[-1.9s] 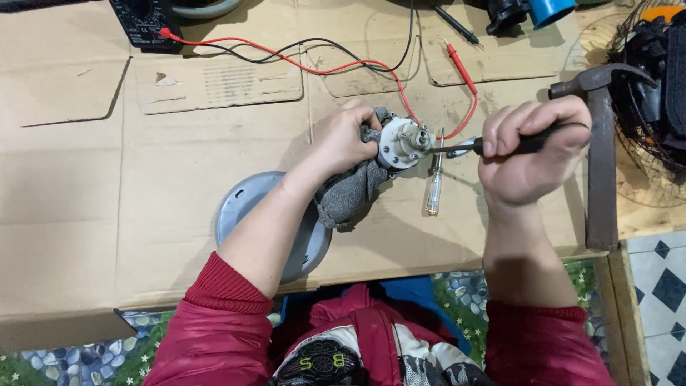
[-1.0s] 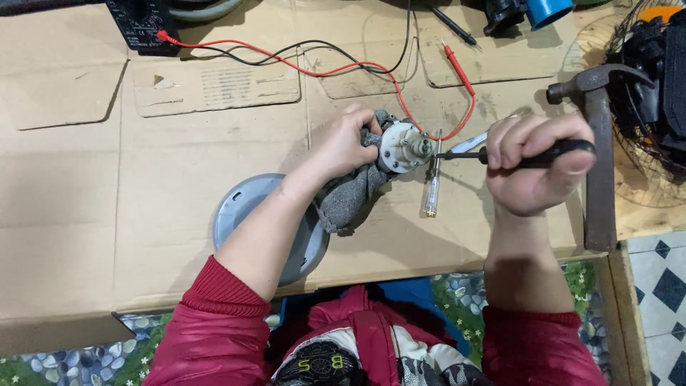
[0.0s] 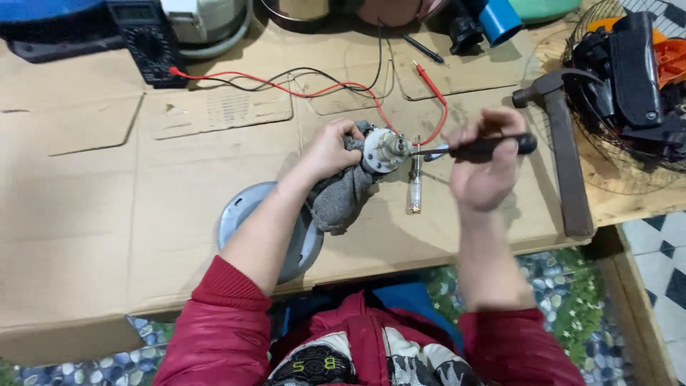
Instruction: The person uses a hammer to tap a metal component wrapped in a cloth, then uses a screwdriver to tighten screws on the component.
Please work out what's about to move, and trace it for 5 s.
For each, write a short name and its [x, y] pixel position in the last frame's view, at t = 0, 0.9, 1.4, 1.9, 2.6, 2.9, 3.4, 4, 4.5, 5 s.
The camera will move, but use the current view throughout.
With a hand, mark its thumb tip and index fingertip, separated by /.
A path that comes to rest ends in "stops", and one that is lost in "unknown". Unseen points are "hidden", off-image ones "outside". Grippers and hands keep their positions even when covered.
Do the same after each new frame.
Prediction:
black-handled screwdriver: [480, 149] [470, 153] [406, 132] [407, 133] [397, 128] [420, 138] [398, 142] [440, 143] [437, 154] [433, 155]
motor with white plastic gearbox: [383, 151] [385, 151] [379, 160] [380, 160] [382, 160] [379, 162] [382, 165] [365, 158] stops
grey cloth: [342, 196] [344, 193] [332, 196] [333, 197] [336, 198] [333, 198] [334, 200] [317, 187] stops
left hand: [356, 153]/[360, 141] [357, 154]/[360, 145] [352, 157]/[359, 149] [354, 158]/[360, 150] [359, 157]/[363, 150] [352, 158]/[361, 149] [357, 159]/[363, 152] [337, 152]/[349, 142] stops
right hand: [511, 137]/[492, 116] [497, 139]/[494, 140] [436, 128]/[427, 133] [450, 112]/[436, 122] [436, 100]/[426, 111] [458, 112]/[449, 111] [424, 97]/[410, 101] [459, 157]/[447, 147] [452, 197]/[457, 193] [456, 194]/[456, 191]

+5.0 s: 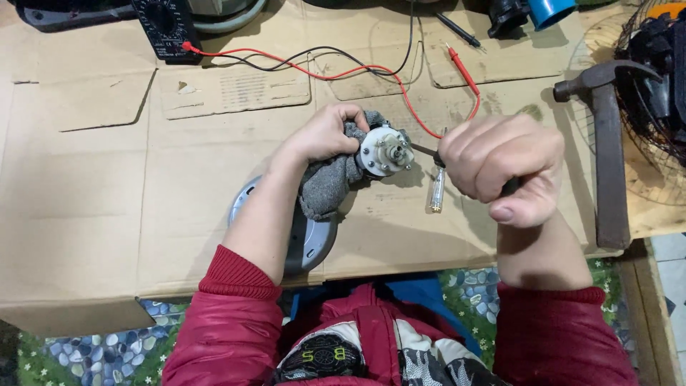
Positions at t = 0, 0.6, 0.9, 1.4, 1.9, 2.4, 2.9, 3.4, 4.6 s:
black-handled screwdriver: [463, 167] [461, 154] [460, 150] [445, 139] [463, 157] [473, 140] [501, 189] [455, 181] [462, 184]
right hand: [488, 217]/[486, 208] [489, 188]/[489, 188] [483, 177]/[489, 182] [484, 119]/[475, 151] [474, 163]/[446, 156] [527, 106]/[514, 100] [582, 191]/[554, 176] [526, 204]/[502, 197] [484, 178]/[473, 147]

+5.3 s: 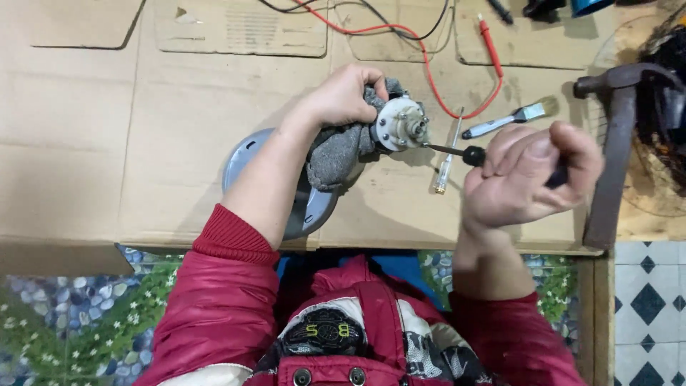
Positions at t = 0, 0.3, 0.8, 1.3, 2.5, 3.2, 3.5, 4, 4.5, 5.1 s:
black-handled screwdriver: [485, 159] [485, 168] [483, 162] [448, 178] [437, 162] [414, 133] [416, 128] [419, 130] [429, 118] [450, 139]
motor with white plastic gearbox: [399, 124] [398, 126] [397, 124] [396, 127] [398, 125] [414, 132] stops
grey cloth: [340, 153] [338, 153] [340, 152] [338, 154] [340, 154] [354, 161] [352, 163] stops
left hand: [371, 115]/[382, 104] [369, 115]/[381, 106] [370, 115]/[383, 105] [367, 116]/[380, 106] [368, 114]/[381, 105] [383, 121]/[397, 113] stops
right hand: [540, 142]/[549, 134] [492, 189]/[483, 147] [540, 167]/[514, 142] [476, 196]/[475, 192] [512, 159]/[486, 169] [478, 138]/[462, 146] [478, 134]/[461, 145] [483, 146]/[465, 151] [469, 121]/[445, 108] [453, 160]/[454, 130]

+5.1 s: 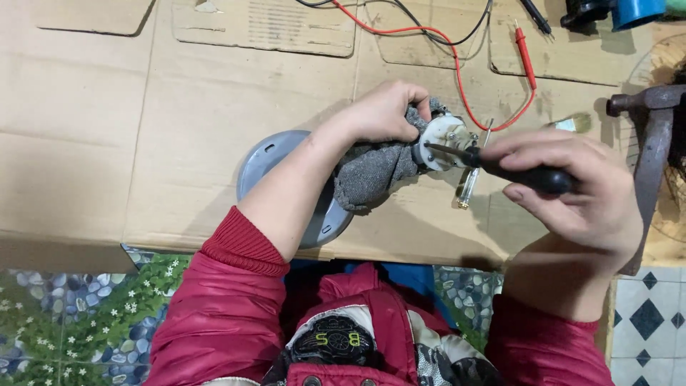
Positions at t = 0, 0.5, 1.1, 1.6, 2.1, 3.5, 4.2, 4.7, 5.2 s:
black-handled screwdriver: [502, 166] [513, 141] [505, 145] [495, 154] [502, 166] [477, 170] [504, 198] [514, 183] [510, 184]
right hand: [503, 189]/[508, 157] [495, 140]/[530, 126] [507, 164]/[504, 122] [514, 168]/[506, 153] [523, 169]/[515, 173] [509, 187]/[485, 171] [500, 229]/[492, 204] [505, 198]/[508, 192] [491, 198]/[506, 184]

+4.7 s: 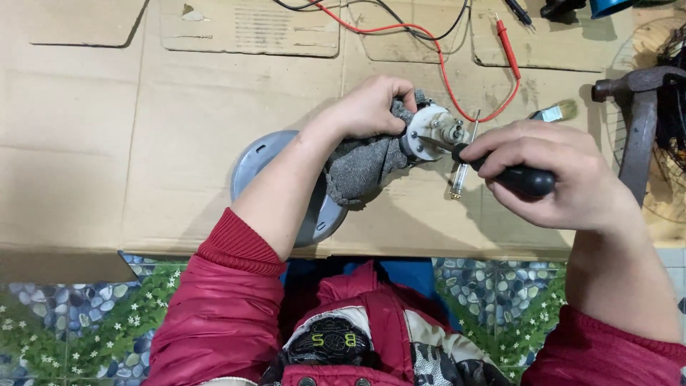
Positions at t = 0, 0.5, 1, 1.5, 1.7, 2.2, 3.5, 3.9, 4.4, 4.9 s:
black-handled screwdriver: [491, 166] [487, 167] [486, 167] [499, 172] [490, 148] [495, 140] [484, 133] [483, 149] [495, 159] [493, 159]
right hand: [484, 181]/[486, 175] [471, 182]/[484, 167] [470, 181]/[482, 166] [492, 183]/[495, 183] [474, 160]/[491, 146] [475, 136]/[501, 126] [460, 133]/[499, 117] [469, 169]/[479, 142] [492, 169]/[500, 152] [486, 167]/[497, 156]

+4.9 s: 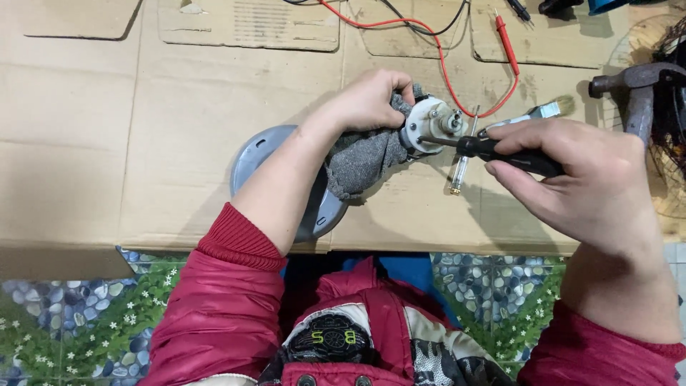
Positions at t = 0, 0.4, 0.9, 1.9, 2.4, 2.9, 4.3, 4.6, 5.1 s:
black-handled screwdriver: [497, 152] [492, 150] [489, 147] [604, 161] [526, 179] [518, 179] [525, 139] [518, 138] [530, 132]
motor with white plastic gearbox: [428, 127] [428, 126] [428, 127] [420, 120] [423, 119] [419, 115] [425, 126] [421, 120] [429, 130]
grey cloth: [361, 160] [362, 161] [361, 160] [356, 150] [357, 145] [357, 145] [358, 147] [358, 147] [363, 150]
left hand: [397, 118]/[408, 109] [395, 118]/[407, 109] [396, 119]/[408, 109] [388, 107]/[406, 100] [388, 106]/[405, 67] [389, 101]/[406, 90] [392, 112]/[419, 96] [394, 111]/[411, 97] [398, 117]/[419, 87]
right hand: [490, 161]/[501, 149] [487, 158]/[499, 143] [480, 148]/[498, 133] [597, 173]/[633, 155] [516, 179]/[535, 176] [513, 186]/[524, 171] [529, 144]/[553, 145] [521, 145]/[542, 144] [534, 131]/[554, 128]

